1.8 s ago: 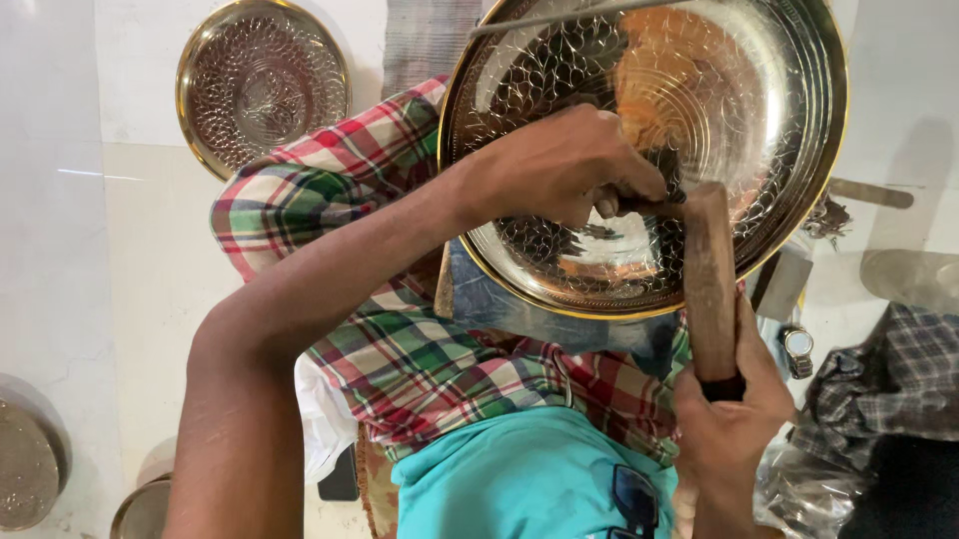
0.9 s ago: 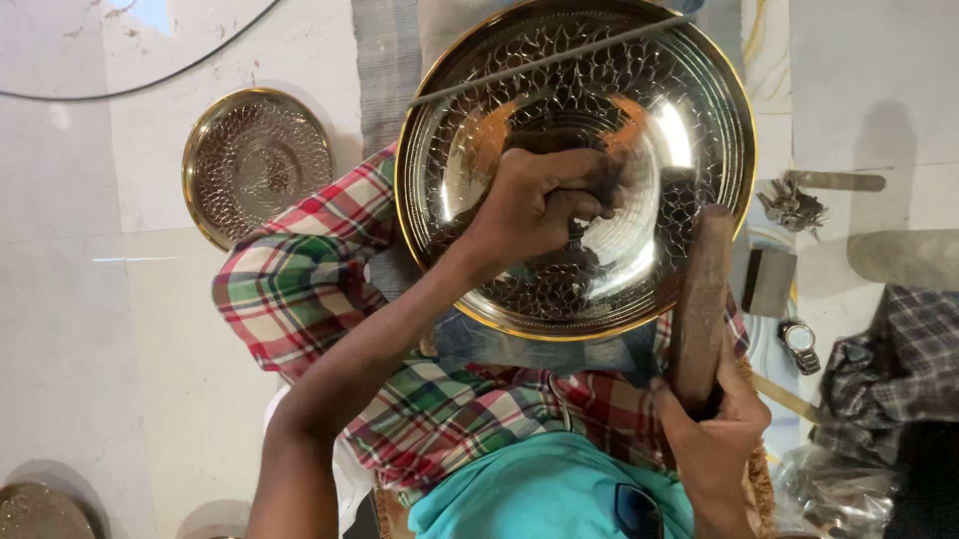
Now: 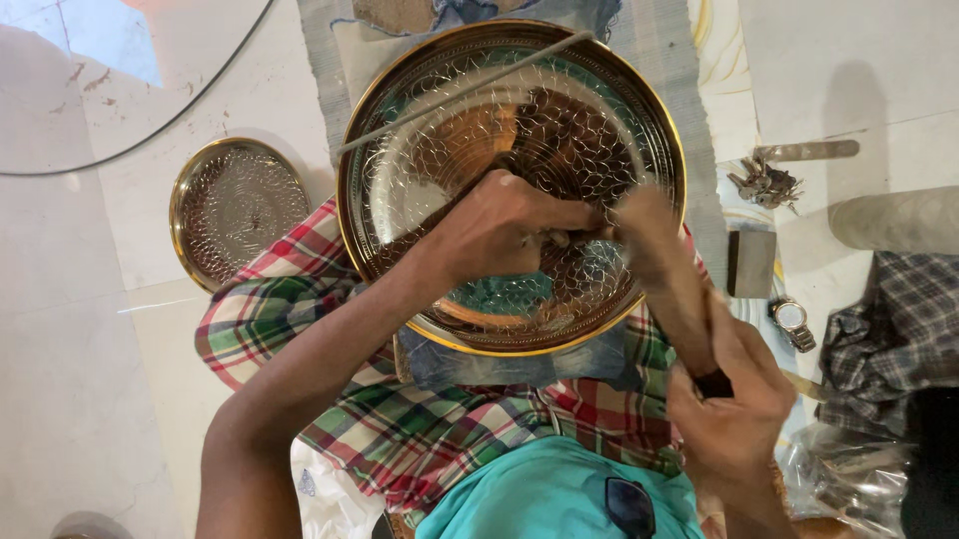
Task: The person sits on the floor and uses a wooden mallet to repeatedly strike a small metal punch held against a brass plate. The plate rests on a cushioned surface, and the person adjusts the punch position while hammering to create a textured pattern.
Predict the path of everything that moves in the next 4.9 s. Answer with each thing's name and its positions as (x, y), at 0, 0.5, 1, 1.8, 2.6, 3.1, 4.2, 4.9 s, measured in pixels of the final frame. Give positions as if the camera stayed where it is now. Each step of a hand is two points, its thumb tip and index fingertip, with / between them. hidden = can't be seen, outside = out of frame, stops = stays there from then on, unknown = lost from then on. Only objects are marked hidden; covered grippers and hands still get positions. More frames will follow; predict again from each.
wooden mallet: (682, 307) (691, 274) (667, 240) (685, 314) (641, 204) (692, 304) (624, 212) (729, 338)
small metal punch: (590, 234) (543, 229) (560, 220) (584, 237) (516, 235) (591, 234) (526, 236) (588, 236)
left hand: (552, 239)/(604, 224) (519, 228)/(552, 199) (528, 235)/(568, 208) (546, 241)/(607, 226) (511, 248)/(516, 209) (533, 234)/(604, 216) (511, 241)/(536, 201) (529, 242)/(602, 226)
right hand: (678, 366)/(716, 296) (695, 336)/(727, 253) (716, 309)/(709, 222) (696, 370)/(723, 310) (738, 255)/(652, 171) (674, 366)/(713, 295) (704, 269)/(651, 176) (677, 387)/(734, 331)

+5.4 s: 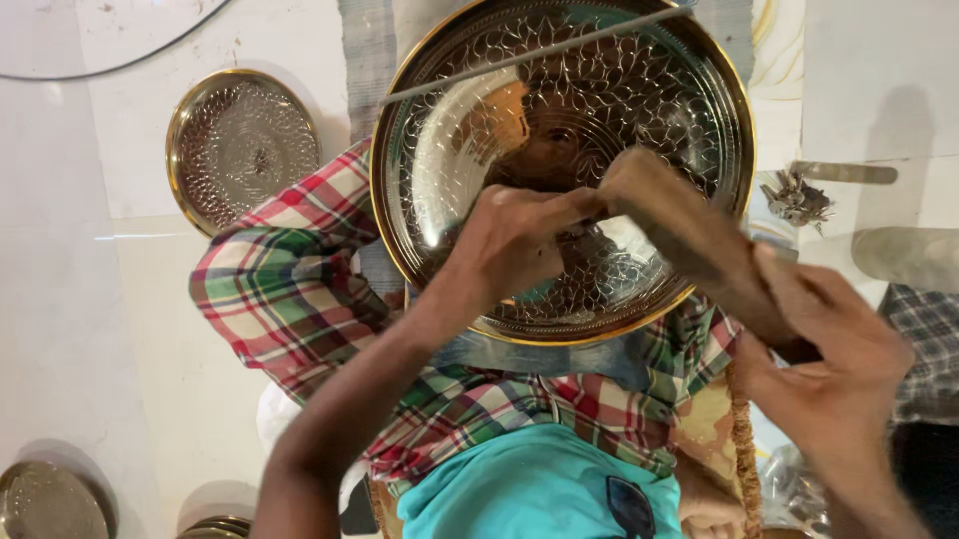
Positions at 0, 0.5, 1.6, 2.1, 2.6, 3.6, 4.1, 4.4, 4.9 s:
wooden mallet: (719, 266) (668, 212) (700, 307) (657, 185) (698, 301) (674, 190) (617, 185) (662, 250) (668, 308)
small metal punch: (587, 219) (527, 242) (609, 225) (544, 212) (603, 224) (547, 201) (515, 226) (529, 185) (589, 210)
left hand: (551, 218)/(606, 201) (524, 235)/(524, 201) (557, 232)/(619, 216) (526, 229)/(542, 190) (560, 232)/(619, 214) (525, 232)/(546, 182) (515, 225)/(520, 188) (532, 196)/(548, 169) (549, 228)/(616, 197)
right hand: (749, 333)/(770, 251) (767, 257)/(672, 176) (692, 370)/(736, 290) (775, 264)/(696, 160) (700, 377)/(739, 297) (717, 271)/(716, 148) (691, 246)/(603, 161) (625, 312)/(669, 219) (639, 369)/(687, 304)

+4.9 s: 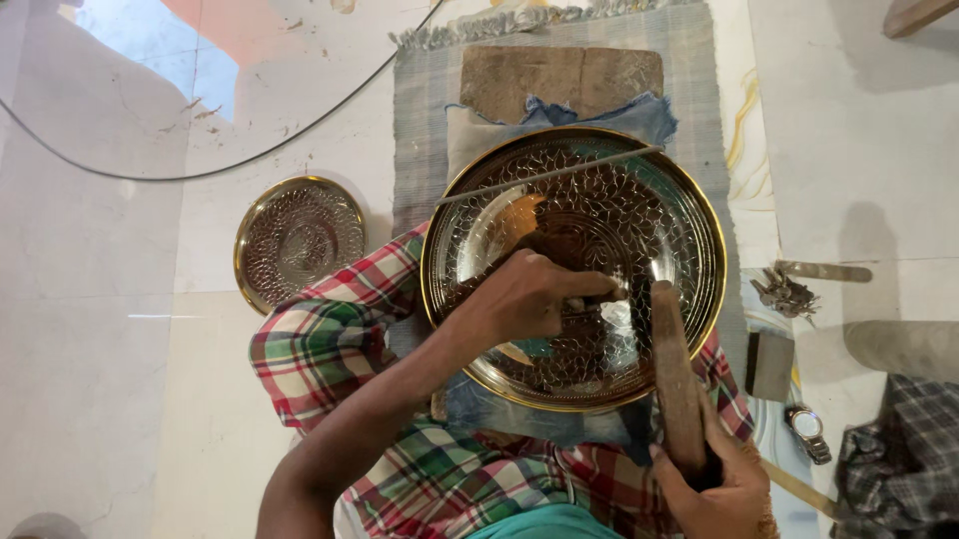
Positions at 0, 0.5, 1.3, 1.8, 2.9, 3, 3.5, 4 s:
wooden mallet: (677, 389) (712, 384) (645, 281) (710, 393) (645, 271) (661, 298) (665, 384) (677, 309)
small metal punch: (599, 296) (605, 304) (555, 294) (603, 307) (549, 288) (561, 288) (588, 306) (548, 288)
left hand: (565, 311)/(622, 286) (563, 310)/(618, 300) (538, 304)/(563, 276) (552, 307)/(614, 300) (530, 311)/(548, 270) (534, 310)/(560, 265) (565, 313)/(613, 298) (527, 307)/(548, 269)
right hand: (654, 450)/(694, 386) (694, 428)/(745, 379) (682, 334)/(633, 259) (678, 450)/(728, 391) (700, 340)/(677, 260) (670, 357)/(676, 283) (674, 442)/(701, 388) (694, 380)/(711, 298)

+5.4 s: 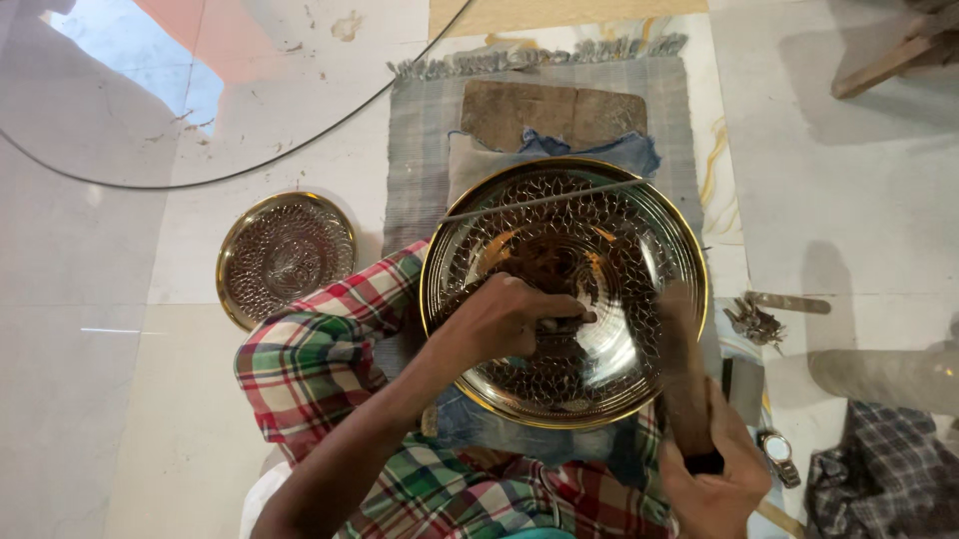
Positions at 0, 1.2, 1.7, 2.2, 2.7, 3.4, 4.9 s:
wooden mallet: (686, 382) (685, 379) (658, 281) (627, 326) (651, 356) (761, 277) (595, 269)
small metal punch: (571, 319) (567, 324) (526, 311) (535, 311) (554, 308) (430, 294) (527, 316)
left hand: (531, 328)/(586, 310) (528, 331)/(579, 311) (506, 322)/(521, 292) (522, 330)/(548, 295) (521, 314)/(554, 290) (444, 292)/(434, 281) (515, 323)/(529, 304)
right hand: (671, 433)/(712, 380) (664, 427)/(707, 378) (680, 352)/(690, 269) (665, 391)/(644, 316) (685, 420)/(695, 353) (697, 310)/(714, 287) (661, 320)/(593, 230)

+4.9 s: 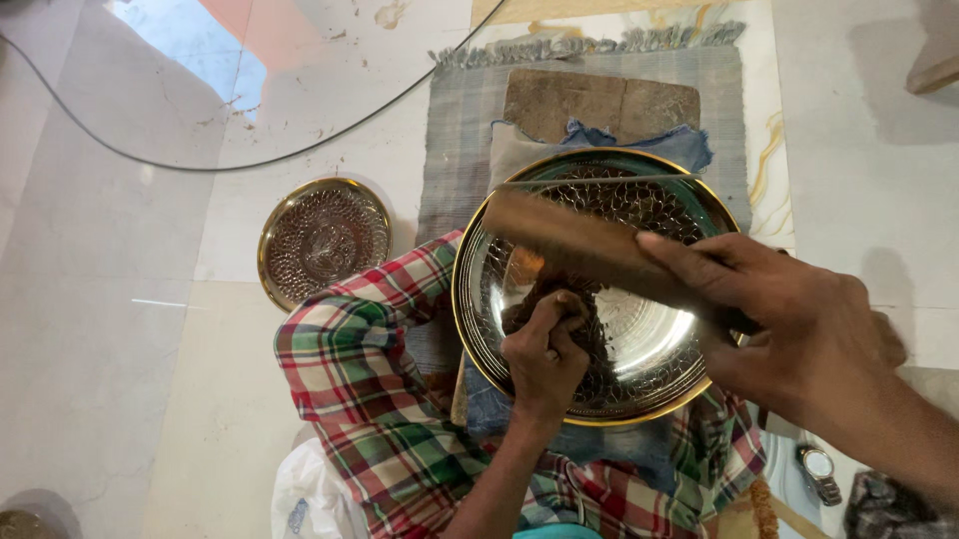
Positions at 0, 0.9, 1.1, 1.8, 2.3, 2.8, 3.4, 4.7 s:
wooden mallet: (644, 266) (699, 348) (711, 407) (732, 362) (689, 306) (682, 294) (674, 288) (705, 421)
small metal punch: (566, 311) (605, 317) (628, 325) (624, 314) (573, 312) (573, 308) (568, 306) (630, 325)
left hand: (554, 317)/(570, 300) (579, 324)/(636, 298) (596, 327)/(648, 314) (591, 326)/(632, 303) (564, 321)/(567, 287) (558, 318)/(568, 285) (554, 321)/(559, 283) (597, 314)/(646, 315)
right hand: (713, 323)/(646, 226) (740, 423)/(742, 347) (715, 471)/(744, 406) (739, 425)/(768, 353) (799, 379)/(722, 299) (745, 342)/(672, 262) (741, 341)/(671, 260) (699, 478)/(735, 424)

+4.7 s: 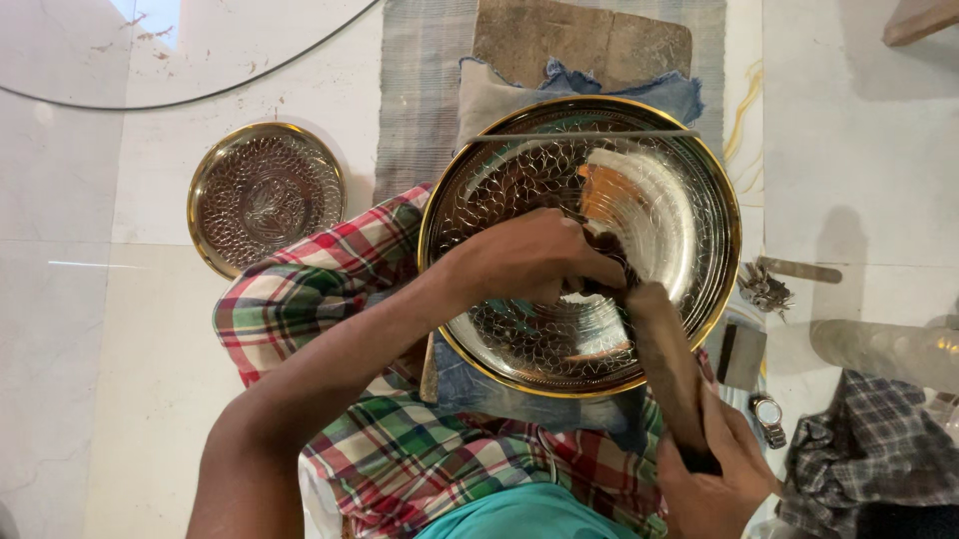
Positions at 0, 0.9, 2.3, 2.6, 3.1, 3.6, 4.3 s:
wooden mallet: (673, 382) (650, 236) (661, 247) (668, 245) (670, 346) (706, 391) (687, 262)
small metal punch: (605, 289) (542, 270) (532, 270) (554, 255) (591, 272) (602, 284) (534, 264)
left hand: (571, 278)/(623, 279) (530, 283)/(534, 245) (518, 269)/(533, 249) (531, 260)/(559, 230) (549, 272)/(607, 264) (570, 274)/(625, 279) (522, 271)/(536, 233)
right hand: (665, 436)/(702, 384) (721, 305)/(655, 191) (713, 298)/(629, 223) (713, 315)/(688, 200) (678, 418)/(709, 350) (670, 433)/(724, 386) (750, 321)/(685, 240)

